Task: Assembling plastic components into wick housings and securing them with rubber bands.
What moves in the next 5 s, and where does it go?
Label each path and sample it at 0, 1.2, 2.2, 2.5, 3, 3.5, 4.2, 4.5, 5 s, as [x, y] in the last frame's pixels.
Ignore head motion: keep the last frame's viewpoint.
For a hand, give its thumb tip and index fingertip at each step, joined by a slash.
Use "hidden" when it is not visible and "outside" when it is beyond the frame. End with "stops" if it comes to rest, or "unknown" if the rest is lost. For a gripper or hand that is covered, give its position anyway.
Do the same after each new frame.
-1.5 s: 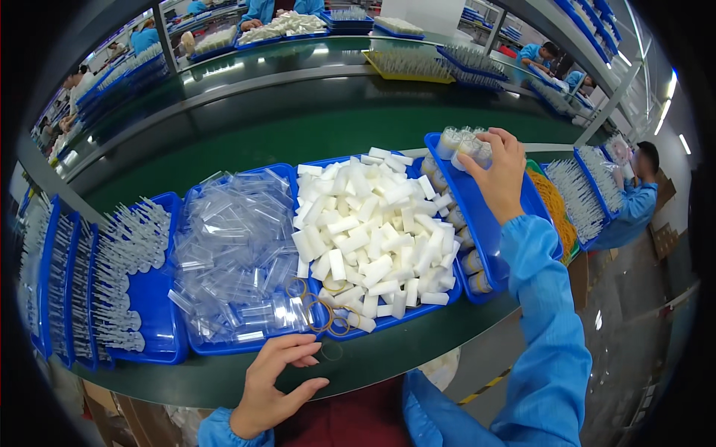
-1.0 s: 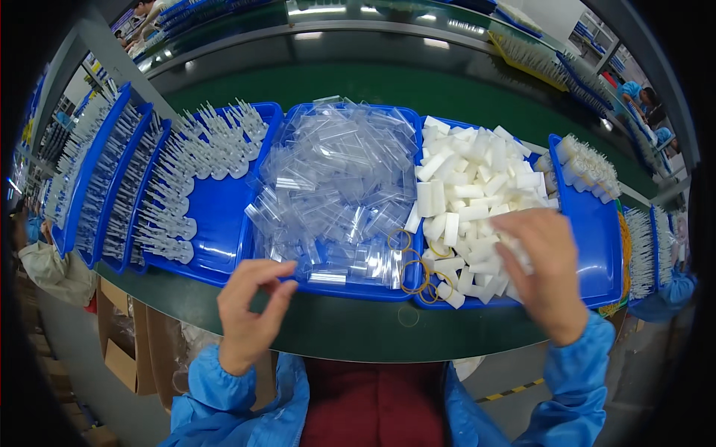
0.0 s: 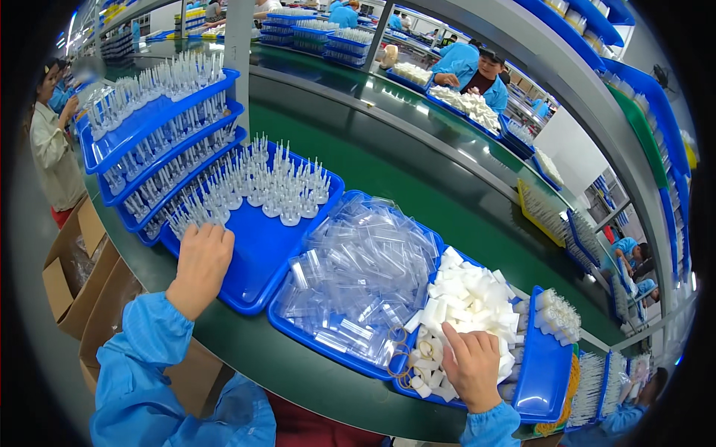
white pronged plastic base: [207, 227] [253, 258] [394, 379] [391, 400] [384, 394] [373, 398] [388, 411] [384, 410] [374, 406]
white foam wick: hidden [451, 379] [421, 387] [455, 368] [404, 393] [385, 392] [402, 408] [399, 408] hidden
white foam wick: hidden hidden hidden hidden hidden hidden [436, 371] [428, 379] [400, 400]
left hand: [221, 250]/[224, 249] [253, 275]/[257, 266] [380, 394]/[394, 387] [376, 411]/[394, 407] [372, 401]/[388, 389] [364, 408]/[377, 401] [367, 426]/[393, 421] [363, 425]/[391, 421] [359, 414]/[381, 410]
right hand: [450, 351]/[448, 325] [447, 385]/[459, 363] [422, 390]/[432, 363] [464, 366]/[467, 350] [412, 393]/[418, 375] [456, 377]/[453, 356] [437, 374]/[444, 350] [437, 378]/[441, 361] [405, 402]/[408, 382]

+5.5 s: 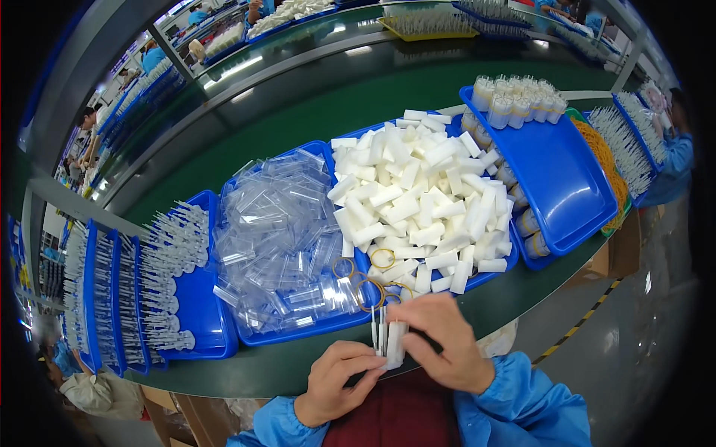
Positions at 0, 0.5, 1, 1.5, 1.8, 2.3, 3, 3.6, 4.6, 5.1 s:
white pronged plastic base: [385, 355] [381, 344] [376, 347] [383, 348] [376, 347] [367, 352] [382, 350] [395, 357] [396, 355] [386, 354]
white foam wick: [395, 341] [392, 329] [372, 330] [382, 332] [370, 327] hidden hidden hidden hidden hidden
white foam wick: hidden [433, 257] [407, 289] [399, 309] [386, 323] [372, 332] [396, 331] hidden hidden hidden
white foam wick: hidden hidden hidden hidden hidden hidden [456, 289] [404, 318] [412, 318] [388, 344]
left hand: [382, 367]/[381, 357] [379, 358]/[389, 351] [369, 369]/[390, 354] [373, 373]/[395, 361] [363, 371]/[388, 356] [357, 360]/[353, 352] [377, 361]/[384, 354] [385, 381]/[401, 360] [385, 380]/[404, 362] [382, 369]/[386, 358]
right hand: [409, 333]/[397, 307] [438, 265]/[430, 246] [422, 277]/[398, 275] [406, 296]/[389, 291] [400, 314]/[380, 301] [386, 356]/[370, 341] [467, 295]/[452, 275] [408, 312]/[391, 286] [413, 314]/[397, 297] [397, 340]/[375, 322]

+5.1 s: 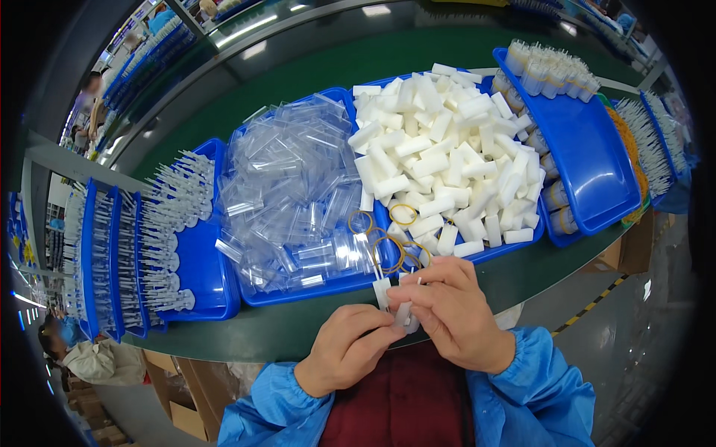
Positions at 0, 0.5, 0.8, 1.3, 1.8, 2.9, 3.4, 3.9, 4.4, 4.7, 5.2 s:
white pronged plastic base: [401, 322] [405, 320] [403, 317] [403, 313] [408, 319] [401, 315] [385, 309] [389, 300] [387, 295] [403, 296] [404, 299]
white foam wick: [405, 312] [416, 309] [416, 296] [415, 291] [422, 296] hidden hidden hidden hidden hidden hidden
white foam wick: hidden hidden hidden [466, 237] [448, 240] [415, 297] hidden hidden hidden hidden hidden
left hand: [394, 338]/[401, 327] [395, 329]/[398, 319] [393, 329]/[402, 321] [392, 325]/[405, 313] [391, 341]/[410, 323] [401, 337]/[387, 294] [391, 325]/[375, 275] [402, 327]/[369, 288] [404, 315]/[382, 281] [413, 318]/[393, 280] [408, 323]/[403, 284]
right hand: [415, 307]/[393, 286] [426, 304]/[411, 281] [488, 234]/[470, 204] [472, 252]/[465, 219] [450, 238]/[446, 210] [423, 311]/[415, 291] [413, 311]/[407, 282] [414, 315]/[429, 245] [408, 313]/[412, 273] [420, 310]/[431, 243] [425, 317]/[427, 252]

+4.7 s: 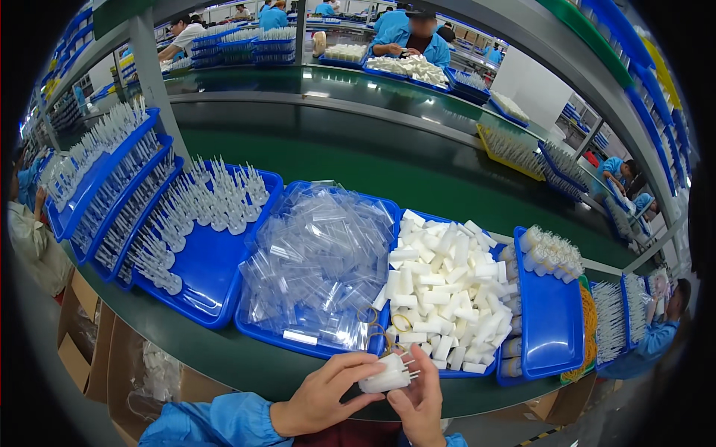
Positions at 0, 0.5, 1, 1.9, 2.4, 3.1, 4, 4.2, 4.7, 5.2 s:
white pronged plastic base: [378, 378] [376, 381] [375, 377] [327, 367] [317, 363] [342, 369] [345, 377] [344, 377] [345, 376] [351, 373]
clear plastic sleeve: hidden hidden hidden hidden [357, 324] [383, 362] [379, 371] [378, 378] [372, 376] [367, 367]
left hand: [378, 397]/[382, 364] [375, 399]/[386, 369] [374, 396]/[389, 371] [329, 382]/[332, 361] [316, 375]/[319, 354] [344, 382]/[351, 360] [352, 388]/[354, 367] [350, 387]/[355, 369] [348, 383]/[358, 366] [346, 388]/[357, 356]
right hand: [387, 393]/[412, 349] [385, 400]/[405, 354] [390, 393]/[405, 372] [396, 357]/[391, 342] [368, 353]/[355, 342] [384, 362]/[400, 339] [377, 377]/[397, 358] [374, 381]/[397, 364] [377, 382]/[395, 364] [351, 393]/[386, 341]

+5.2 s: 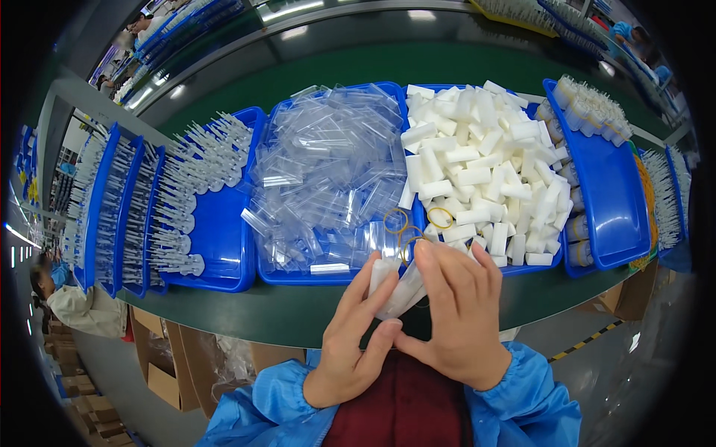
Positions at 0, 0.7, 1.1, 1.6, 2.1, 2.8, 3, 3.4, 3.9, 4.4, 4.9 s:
white pronged plastic base: [392, 299] [412, 318] [350, 297] [322, 294] [334, 293] [380, 296] [394, 297] [399, 295] [395, 294] [392, 299] [389, 298]
clear plastic sleeve: [407, 288] [419, 312] hidden hidden hidden hidden hidden hidden hidden hidden hidden
clear plastic sleeve: hidden hidden hidden [358, 244] [372, 248] [435, 264] [434, 268] [436, 282] [427, 280] [409, 297] [400, 296]
left hand: [392, 318]/[393, 276] [408, 327]/[411, 295] [354, 312]/[342, 284] [327, 305]/[312, 282] [342, 309]/[329, 284] unknown
right hand: [399, 323]/[419, 250] [410, 331]/[428, 289] [417, 269]/[400, 243] [378, 255]/[361, 234] [395, 258]/[382, 239] [440, 254]/[438, 228] [439, 261]/[434, 237] [435, 281]/[439, 262] [428, 274]/[435, 251] [421, 294]/[430, 279] [410, 291]/[411, 263]

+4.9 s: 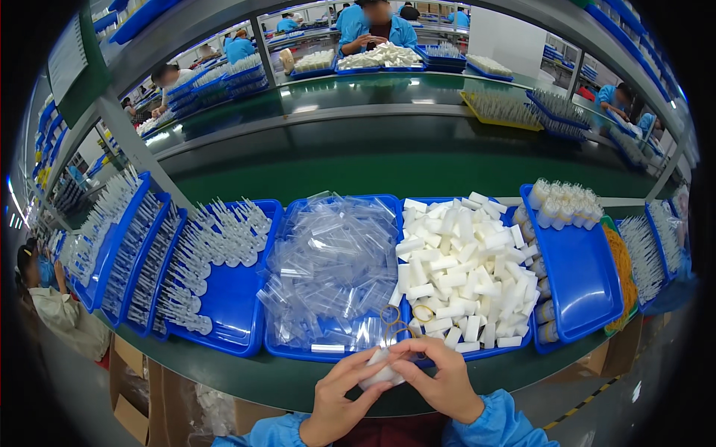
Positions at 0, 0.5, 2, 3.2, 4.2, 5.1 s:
white pronged plastic base: [378, 373] [391, 362] [333, 372] [381, 377] [388, 373] [302, 377]
clear plastic sleeve: [387, 371] [401, 353] hidden hidden hidden hidden
clear plastic sleeve: hidden hidden [374, 340] [410, 366] [395, 367] hidden
left hand: [385, 384]/[381, 362] [396, 380]/[393, 345] [340, 387]/[333, 363] [381, 385]/[385, 369] [389, 391]/[387, 353] [296, 389]/[287, 367]
right hand: [395, 368]/[398, 347] [390, 380]/[416, 319] [390, 349]/[377, 334] [408, 366]/[415, 351] [387, 382]/[400, 329] [332, 367]/[324, 338]

